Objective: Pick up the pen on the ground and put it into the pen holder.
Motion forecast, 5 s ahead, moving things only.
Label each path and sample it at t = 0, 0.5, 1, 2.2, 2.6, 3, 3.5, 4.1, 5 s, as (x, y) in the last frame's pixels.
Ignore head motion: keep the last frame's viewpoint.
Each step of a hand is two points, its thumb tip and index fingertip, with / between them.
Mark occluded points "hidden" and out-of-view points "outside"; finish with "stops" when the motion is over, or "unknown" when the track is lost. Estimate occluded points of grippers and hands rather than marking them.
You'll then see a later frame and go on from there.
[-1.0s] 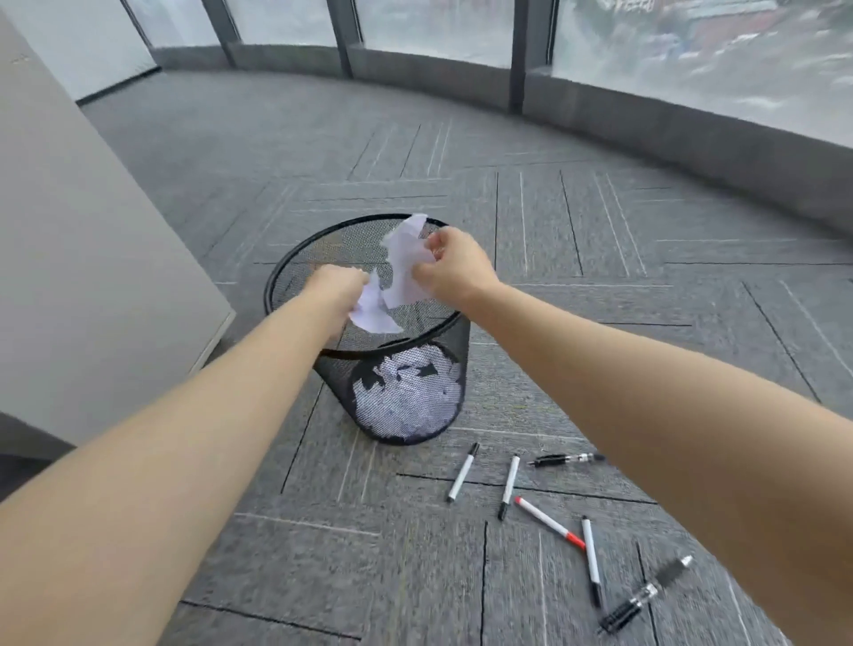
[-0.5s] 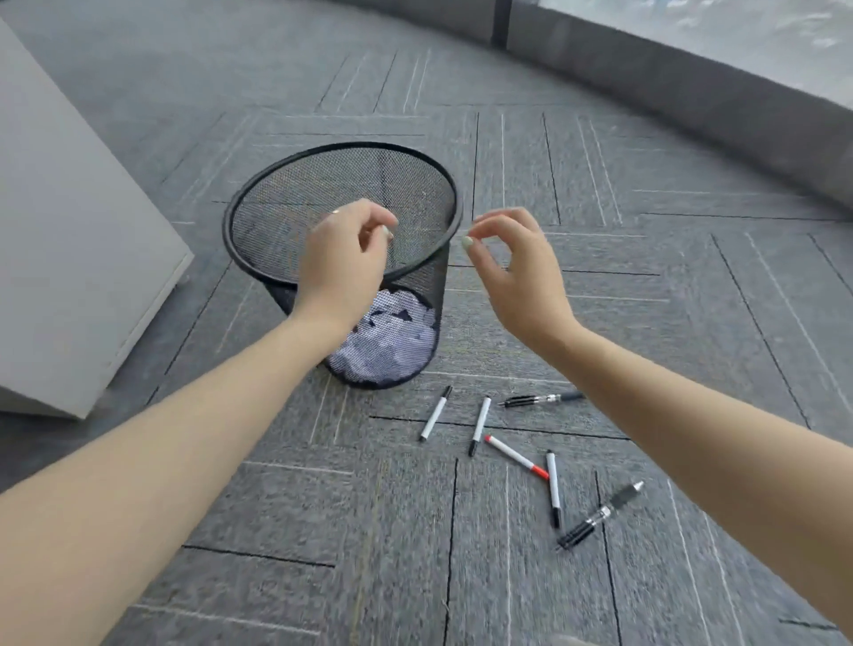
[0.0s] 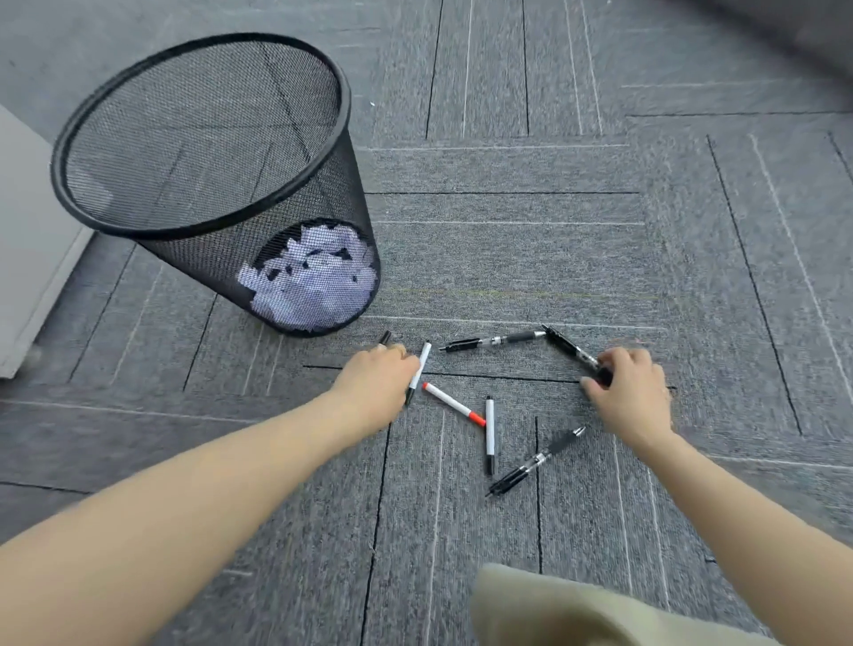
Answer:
white marker with red cap: (454, 405) (463, 397) (446, 424) (375, 397) hidden hidden hidden hidden hidden
white marker with black cap: (490, 434) (490, 434) (475, 425) hidden hidden hidden hidden hidden hidden
black click pen: (577, 353) (588, 364) (544, 452) (498, 363) hidden hidden hidden hidden hidden
black click pen: (537, 461) (537, 461) (554, 466) hidden hidden hidden hidden hidden hidden
left hand: (401, 385)/(413, 363) (464, 392)/(468, 382) (475, 411)/(479, 398) (383, 358)/(389, 355) outside unknown
right hand: (583, 377)/(606, 362) (603, 390)/(595, 391) (554, 464)/(553, 454) (467, 381)/(463, 388) unknown

